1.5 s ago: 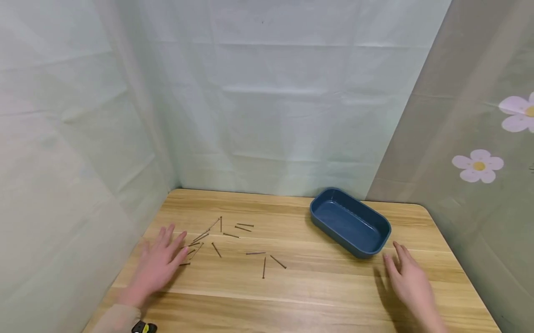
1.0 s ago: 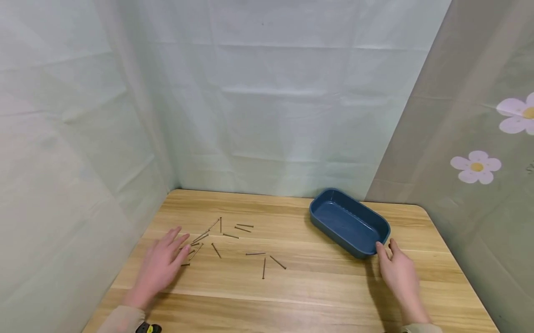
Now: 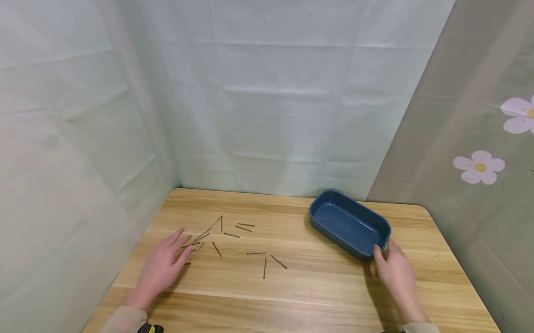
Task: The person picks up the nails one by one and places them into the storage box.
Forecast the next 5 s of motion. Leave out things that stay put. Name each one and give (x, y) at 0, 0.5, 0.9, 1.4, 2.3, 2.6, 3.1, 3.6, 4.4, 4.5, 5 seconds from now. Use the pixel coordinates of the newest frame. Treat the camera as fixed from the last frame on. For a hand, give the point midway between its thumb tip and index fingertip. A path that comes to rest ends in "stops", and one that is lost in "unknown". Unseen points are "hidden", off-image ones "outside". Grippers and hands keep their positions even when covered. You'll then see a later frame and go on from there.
blue storage box: (350, 225) (343, 232) (340, 236) (336, 239) stops
left hand: (181, 243) (182, 244) (184, 245) (186, 246) (208, 247) (231, 258) (256, 271) (256, 274) (249, 277) stops

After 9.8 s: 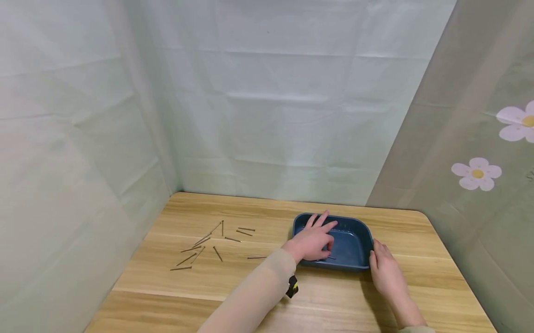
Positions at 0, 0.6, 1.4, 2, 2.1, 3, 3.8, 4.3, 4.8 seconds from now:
left hand: (320, 255) (312, 258) (276, 271) (235, 264) (234, 263) (243, 260) stops

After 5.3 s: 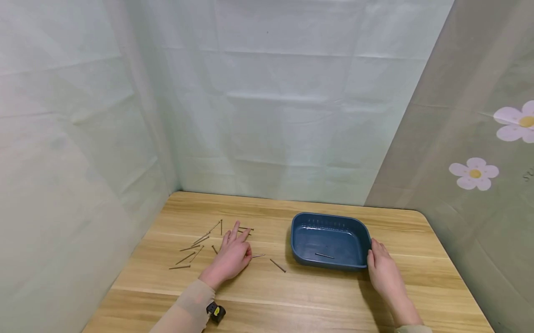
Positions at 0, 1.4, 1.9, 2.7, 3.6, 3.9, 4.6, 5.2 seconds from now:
thin metal nail: (256, 256) (266, 249) (277, 246) (301, 246) (316, 246) (322, 247) (330, 248) (329, 251)
left hand: (240, 259) (251, 254) (263, 252) (285, 251) (298, 249) (305, 250) (314, 250) (314, 250)

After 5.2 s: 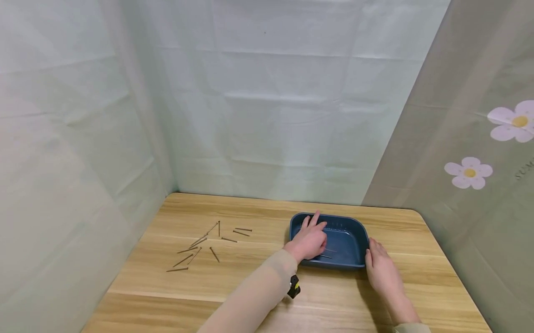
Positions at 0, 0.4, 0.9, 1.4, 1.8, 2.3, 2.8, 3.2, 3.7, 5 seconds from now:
left hand: (313, 250) (311, 251) (311, 252) (312, 250) (314, 250) (314, 246) (294, 243) (279, 249) (264, 260) (264, 267)

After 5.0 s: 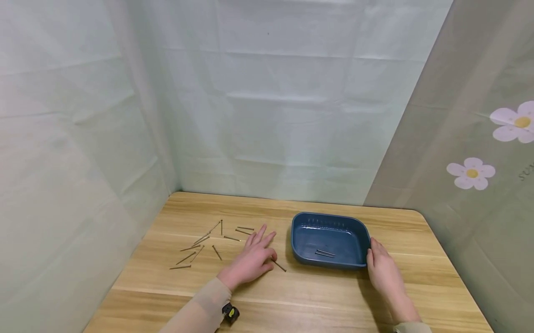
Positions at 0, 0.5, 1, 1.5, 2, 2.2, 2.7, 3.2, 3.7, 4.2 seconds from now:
thin metal nail: (279, 265) (278, 265) (278, 269) (278, 268) (279, 248) (290, 239) (317, 228) (333, 225) (330, 240) (329, 245)
left hand: (265, 266) (266, 266) (264, 268) (262, 267) (268, 250) (277, 242) (303, 229) (317, 227) (317, 239) (316, 244)

